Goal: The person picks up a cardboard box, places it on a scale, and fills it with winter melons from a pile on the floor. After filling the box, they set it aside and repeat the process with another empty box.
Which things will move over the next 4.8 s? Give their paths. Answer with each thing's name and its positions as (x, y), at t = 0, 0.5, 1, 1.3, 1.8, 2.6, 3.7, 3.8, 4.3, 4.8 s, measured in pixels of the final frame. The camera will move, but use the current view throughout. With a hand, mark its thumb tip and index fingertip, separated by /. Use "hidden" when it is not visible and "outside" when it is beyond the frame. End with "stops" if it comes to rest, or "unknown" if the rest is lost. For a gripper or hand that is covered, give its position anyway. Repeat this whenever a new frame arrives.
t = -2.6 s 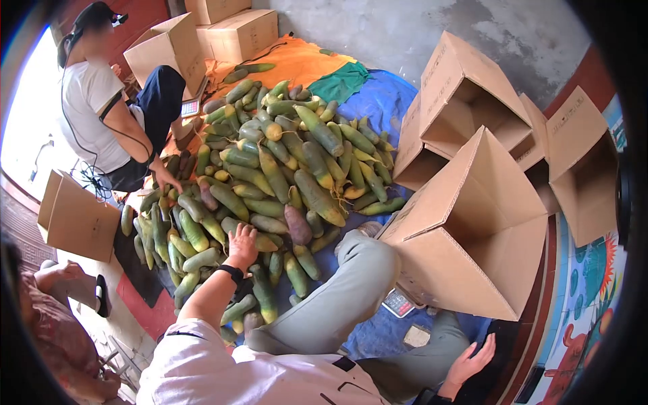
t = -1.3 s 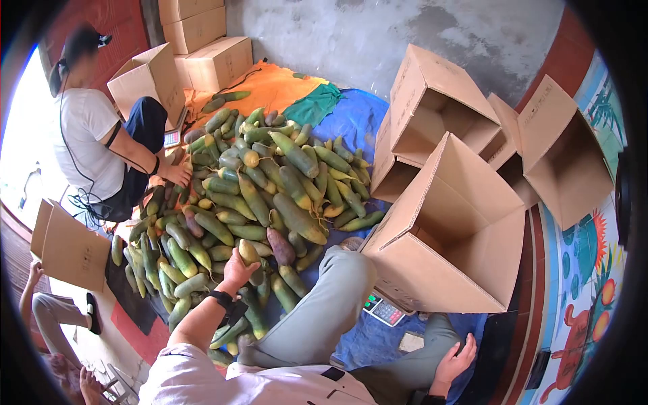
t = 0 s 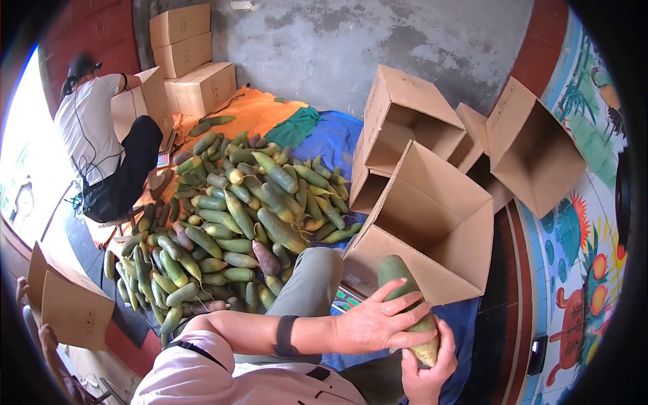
green melon with yellow end: (407, 309) (479, 267) (459, 269) (405, 243) stops
slender green melon: hidden hidden hidden hidden hidden hidden (262, 242) (268, 211) (406, 202) hidden
left hand: (403, 331)/(427, 332) (405, 275)/(421, 232) (395, 265)/(406, 228) (395, 265)/(407, 227) (274, 238)/(276, 226) (257, 296)/(249, 287) (262, 227)/(253, 226) (260, 201)/(254, 199) (427, 193)/(420, 178) (366, 178)/(369, 162)
right hand: (401, 349)/(436, 326) (495, 305)/(513, 282) (457, 263)/(459, 251) (461, 254)/(459, 250) (446, 281)/(455, 258) (450, 324)/(463, 311) (447, 332)/(459, 321) (448, 333)/(459, 322) (447, 339)/(457, 328) (449, 340)/(457, 331)

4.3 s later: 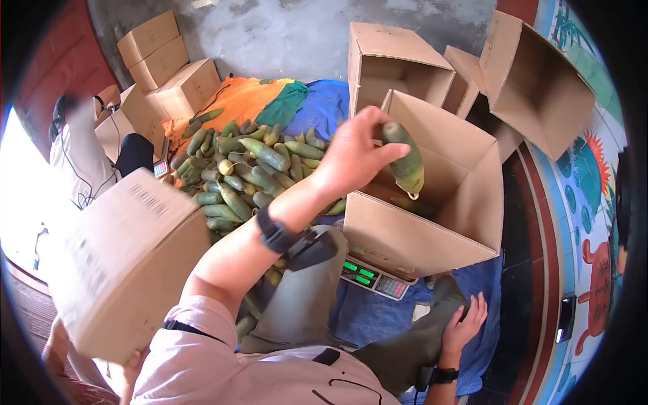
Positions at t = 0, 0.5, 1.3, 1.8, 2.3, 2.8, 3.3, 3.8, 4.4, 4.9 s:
slender green melon: (403, 159) hidden hidden (386, 193) stops
left hand: (400, 142)/(390, 126) (333, 140)/(332, 121) (255, 262)/(255, 217) (225, 294)/(235, 260) (174, 272)/(189, 240) (267, 265)/(273, 244) (263, 256)/(260, 234) (272, 262)/(277, 252) (268, 267)/(272, 260) (275, 273)/(260, 264)

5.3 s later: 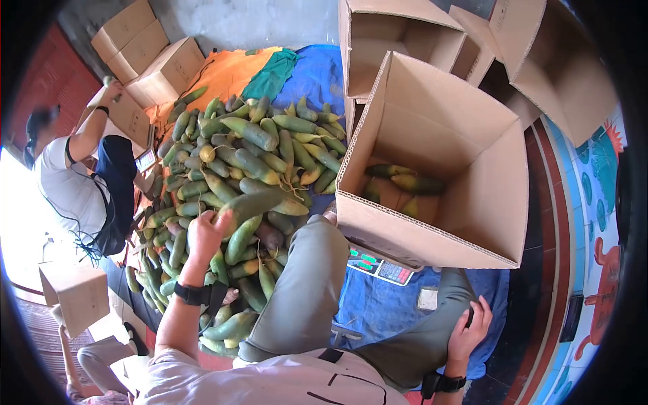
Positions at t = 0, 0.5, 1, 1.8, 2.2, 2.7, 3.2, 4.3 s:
large dark green melon: (249, 206) (340, 242) (425, 285) (473, 207) (433, 196) stops
left hand: (230, 214)/(219, 221) (281, 298)/(283, 253) (365, 288)/(366, 235) (354, 240)/(373, 191) (344, 236)/(364, 189) (259, 255)/(262, 247) (288, 310)/(294, 301) (300, 306)/(305, 300)
right hand: (470, 313)/(475, 303) (473, 367)/(507, 348) (455, 340)/(499, 318) (496, 212)/(499, 196) (482, 258)/(492, 233) (466, 310)/(475, 294) (469, 308)/(477, 295) (462, 304)/(470, 290)

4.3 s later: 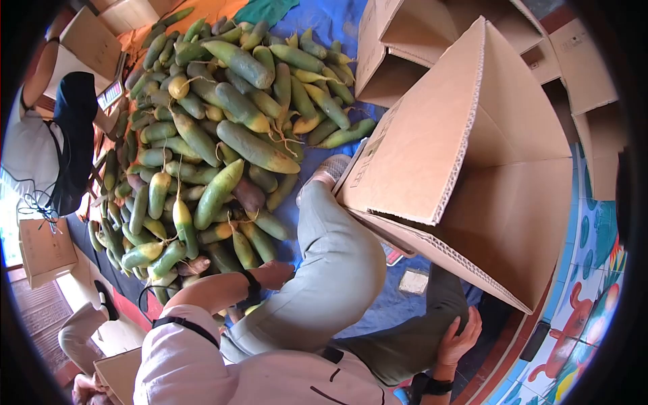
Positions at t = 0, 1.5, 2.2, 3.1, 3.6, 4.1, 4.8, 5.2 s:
plump green melon: hidden (546, 322) (473, 242) hidden hidden hidden hidden hidden
green melon with long root: hidden hidden (197, 236) (357, 388) (543, 282) (503, 204) (446, 196) (446, 196)
left hand: (280, 282)/(286, 273) (231, 235)/(233, 227) (233, 253)/(229, 254) unknown
right hand: (460, 319)/(472, 307) (556, 375)/(560, 356) (547, 250)/(544, 243) outside (514, 351)/(561, 317) (520, 245)/(540, 214) (494, 295)/(516, 273) (495, 291)/(516, 272)

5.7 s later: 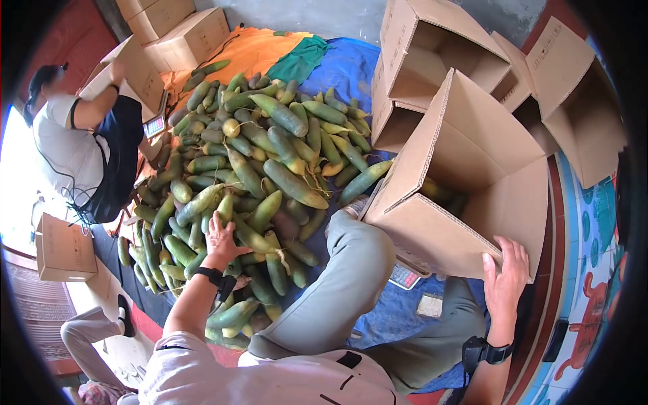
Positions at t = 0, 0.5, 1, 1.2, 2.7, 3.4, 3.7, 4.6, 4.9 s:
light green melon: (224, 211) (223, 215) (294, 224) (381, 287) hidden hidden (442, 200) hidden hidden
long dark green melon: (364, 181) (364, 181) (364, 181) (364, 181) (370, 180) (358, 189) (331, 180) (397, 299) (454, 253)
left hand: (248, 253)/(234, 227) (229, 237)/(213, 214) (271, 249)/(269, 215) (330, 291)/(358, 276) (352, 201)/(346, 186) (352, 199)/(343, 196) (318, 184)/(320, 188) (365, 348)/(389, 296) (379, 287)/(399, 250)
right hand: (489, 256)/(500, 238) (489, 257)/(500, 239) (475, 278)/(500, 245) (427, 332)/(458, 292) (529, 229)/(525, 229) (525, 227)/(523, 227) (522, 230)/(523, 226) (478, 332)/(508, 303) (518, 314)/(554, 291)

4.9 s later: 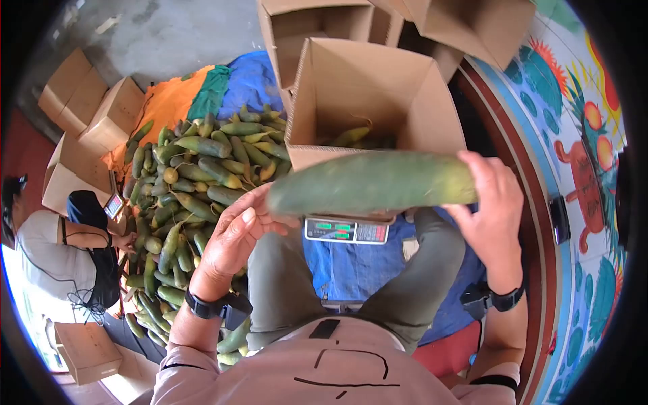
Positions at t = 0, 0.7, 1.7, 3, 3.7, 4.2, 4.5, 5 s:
long dark green melon: (373, 182) (386, 138) (355, 145) stops
left hand: (250, 216)/(284, 193) (229, 251)/(234, 253) (230, 252)/(216, 245) (236, 253)/(229, 252) (236, 249)/(229, 247) (243, 234)/(236, 228) (248, 220)/(238, 216) (256, 221)/(240, 219)
right hand: (449, 199)/(463, 154) (414, 131)/(408, 116) (442, 232)/(445, 221) (441, 230)/(443, 222) (442, 232)/(443, 224) (440, 231)/(441, 224) stops

